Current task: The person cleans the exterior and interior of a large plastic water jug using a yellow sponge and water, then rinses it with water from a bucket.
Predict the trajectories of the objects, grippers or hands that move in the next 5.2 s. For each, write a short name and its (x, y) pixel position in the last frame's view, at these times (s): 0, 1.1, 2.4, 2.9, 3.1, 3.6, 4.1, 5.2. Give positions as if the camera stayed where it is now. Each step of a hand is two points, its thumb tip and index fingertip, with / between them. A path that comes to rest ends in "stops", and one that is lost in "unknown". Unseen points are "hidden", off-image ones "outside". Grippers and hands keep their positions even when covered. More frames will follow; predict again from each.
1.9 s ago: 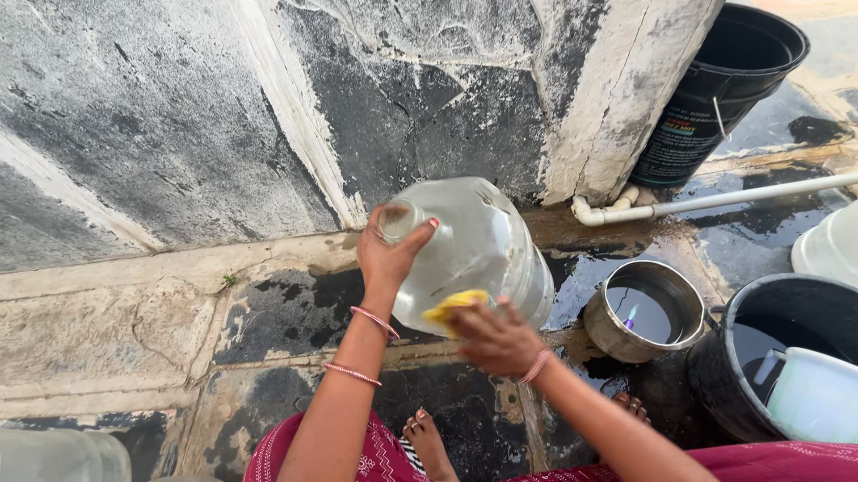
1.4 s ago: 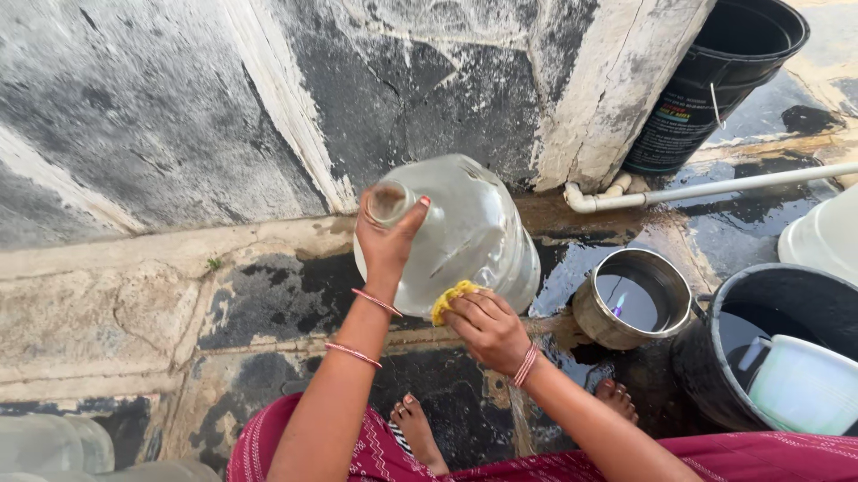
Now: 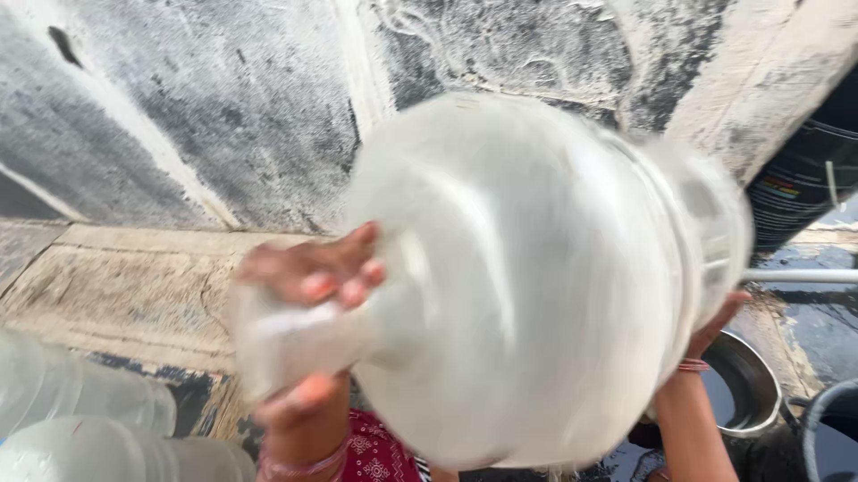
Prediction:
large clear plastic water jug: (530, 274) (479, 289) (492, 301) (494, 335) (512, 293) (493, 316) (500, 272) (573, 266)
left hand: (343, 345)/(323, 278) (386, 294)/(382, 229) (415, 272)/(402, 241) (439, 236)/(421, 224) (313, 340)/(343, 277) (430, 238)/(415, 222) (407, 248)/(387, 213) (334, 345)/(328, 281)
right hand: (700, 289)/(648, 255) (627, 315)/(572, 307) (652, 321)/(607, 307) (615, 355)/(574, 352) (676, 298)/(637, 270) (624, 342)/(588, 349) (651, 313)/(615, 300) (747, 305)/(716, 257)

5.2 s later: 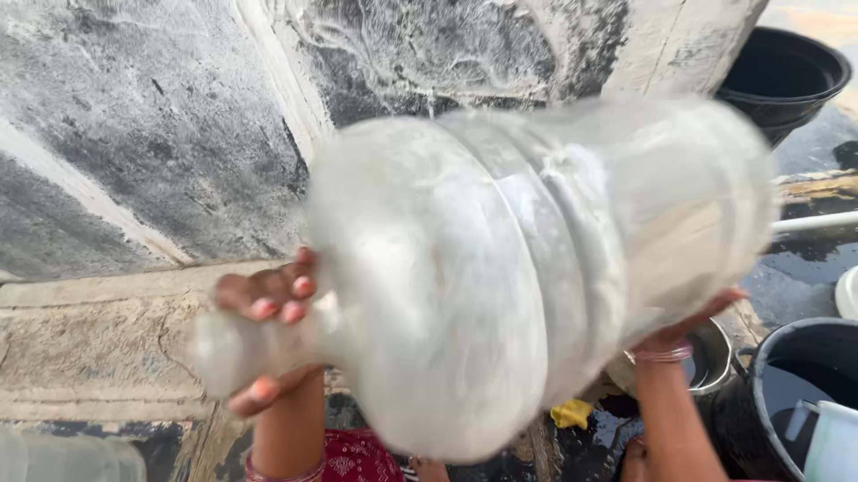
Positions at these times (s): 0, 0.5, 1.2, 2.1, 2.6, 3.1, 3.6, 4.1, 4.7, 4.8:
large clear plastic water jug: (523, 261) (452, 286) (461, 288) (478, 280) (528, 296) (556, 181) (597, 262) (618, 194) (555, 292) (572, 197)
left hand: (274, 381)/(258, 314) (323, 306)/(309, 238) (361, 279)/(349, 242) (291, 332)/(277, 260) (321, 238)/(350, 259) (332, 240)/(351, 247) (382, 235)/(382, 240) (306, 240)/(321, 236) (347, 257)/(342, 260) (303, 250)/(302, 232)
right hand: (697, 277)/(666, 232) (625, 298)/(582, 292) (609, 299)/(573, 288) (663, 306)/(638, 264) (669, 231)/(712, 264) outside (813, 240)/(818, 243) outside (724, 263)/(724, 269) outside/(806, 217)

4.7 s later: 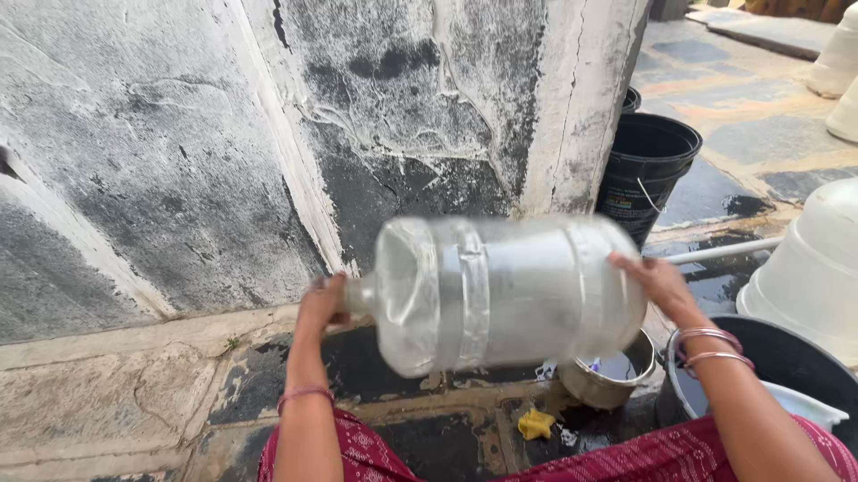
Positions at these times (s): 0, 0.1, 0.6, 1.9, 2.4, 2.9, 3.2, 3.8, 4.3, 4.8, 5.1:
large clear plastic water jug: (507, 295) (505, 209) (510, 246) (529, 341) (547, 205) (513, 320) (511, 251) (513, 243) (513, 228) (514, 239) (520, 344)
left hand: (340, 276)/(334, 283) (312, 258)/(308, 248) (324, 268)/(325, 275) (371, 306)/(363, 333) (300, 265)/(304, 255) (348, 299)/(352, 322) (329, 266)/(317, 267) (332, 274)/(329, 278) (315, 262)/(314, 260) (316, 272)/(340, 283) (362, 305)/(356, 329)
right hand: (620, 261)/(627, 272) (691, 231)/(656, 219) (679, 239)/(650, 227) (615, 279)/(647, 299) (711, 219)/(684, 198) (604, 267)/(625, 287) (648, 228)/(647, 229) (709, 226)/(659, 211) (660, 234)/(650, 223) (694, 237)/(660, 223) (601, 280)/(631, 298)

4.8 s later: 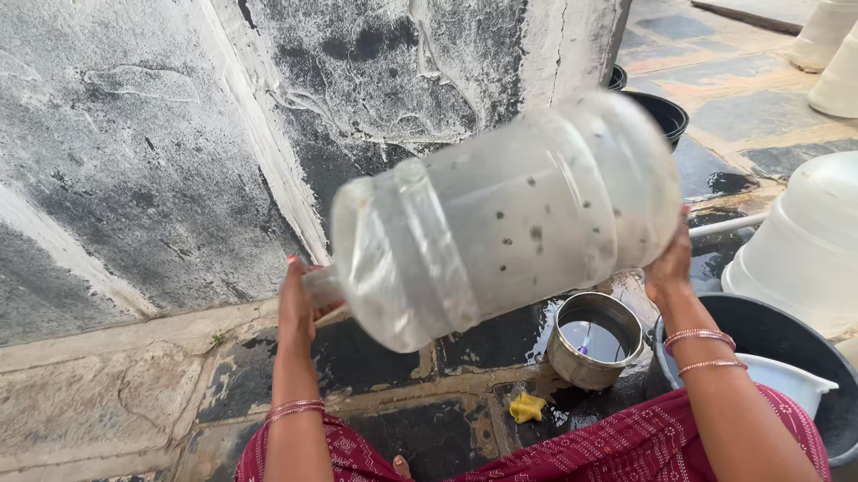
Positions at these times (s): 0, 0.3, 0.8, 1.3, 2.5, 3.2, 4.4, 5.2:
large clear plastic water jug: (503, 221) (513, 326) (524, 206) (508, 278) (511, 320) (533, 191) (514, 241) (527, 191)
left hand: (298, 263)/(324, 274) (350, 294)/(345, 318) (292, 260)/(285, 257) (338, 269)/(343, 303) (347, 285)/(342, 301) (320, 248)/(327, 248) (344, 260)/(345, 272) (288, 246)/(288, 255)
right hand: (688, 212)/(652, 198) (593, 259)/(623, 275) (686, 192)/(649, 187) (626, 219)/(617, 229) (601, 254)/(627, 271) (746, 191)/(701, 169) (672, 194)/(652, 189) (703, 191)/(672, 167)

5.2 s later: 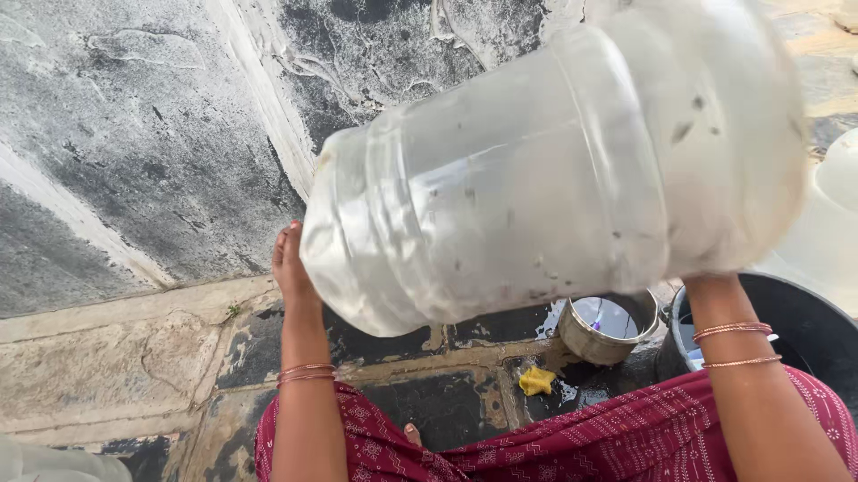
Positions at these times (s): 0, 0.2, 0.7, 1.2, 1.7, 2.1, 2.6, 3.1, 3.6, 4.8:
large clear plastic water jug: (543, 174) (520, 204) (528, 166) (532, 163) (522, 242) (552, 146) (517, 298) (553, 155) (520, 297) (520, 249)
left hand: (296, 225)/(297, 234) (313, 230)/(345, 251) (324, 211)/(321, 201) (321, 200)/(323, 204) (350, 229)/(355, 246) (252, 212)/(262, 196) (347, 257)/(354, 288) (303, 206)/(307, 212) (356, 251)/(367, 284) (347, 237)/(356, 245)
right hand: (731, 178)/(698, 152) (735, 186)/(686, 164) (724, 154)/(693, 156) (748, 155)/(684, 137) (644, 196)/(654, 203) (731, 143)/(694, 124) (607, 237)/(637, 250) (756, 141)/(708, 120) (614, 237)/(639, 256) (647, 215)/(655, 216)

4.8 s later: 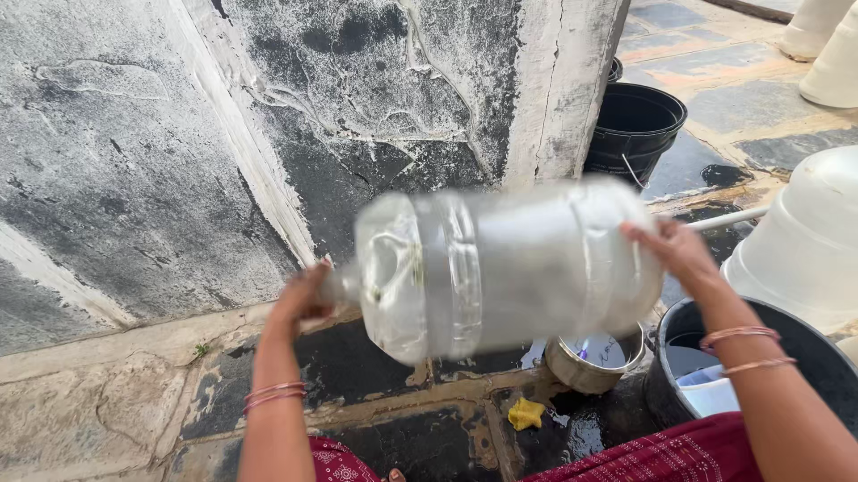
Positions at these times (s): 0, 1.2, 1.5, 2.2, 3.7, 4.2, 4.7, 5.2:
large clear plastic water jug: (505, 270) (496, 163) (536, 180) (521, 193) (511, 209) (500, 207) (508, 223) (503, 252)
left hand: (323, 266)/(332, 273) (284, 237)/(278, 228) (282, 238)/(285, 247) (312, 236)/(313, 236) (303, 256)/(301, 263) (303, 247)/(293, 232) (295, 266)/(296, 265) (327, 269)/(326, 273)
right hand: (631, 231)/(637, 230) (701, 177)/(667, 180) (730, 176)/(681, 164) (733, 199)/(688, 186) (706, 170)/(667, 155) (673, 181)/(645, 179) (706, 196)/(658, 184) (643, 215)/(643, 210)

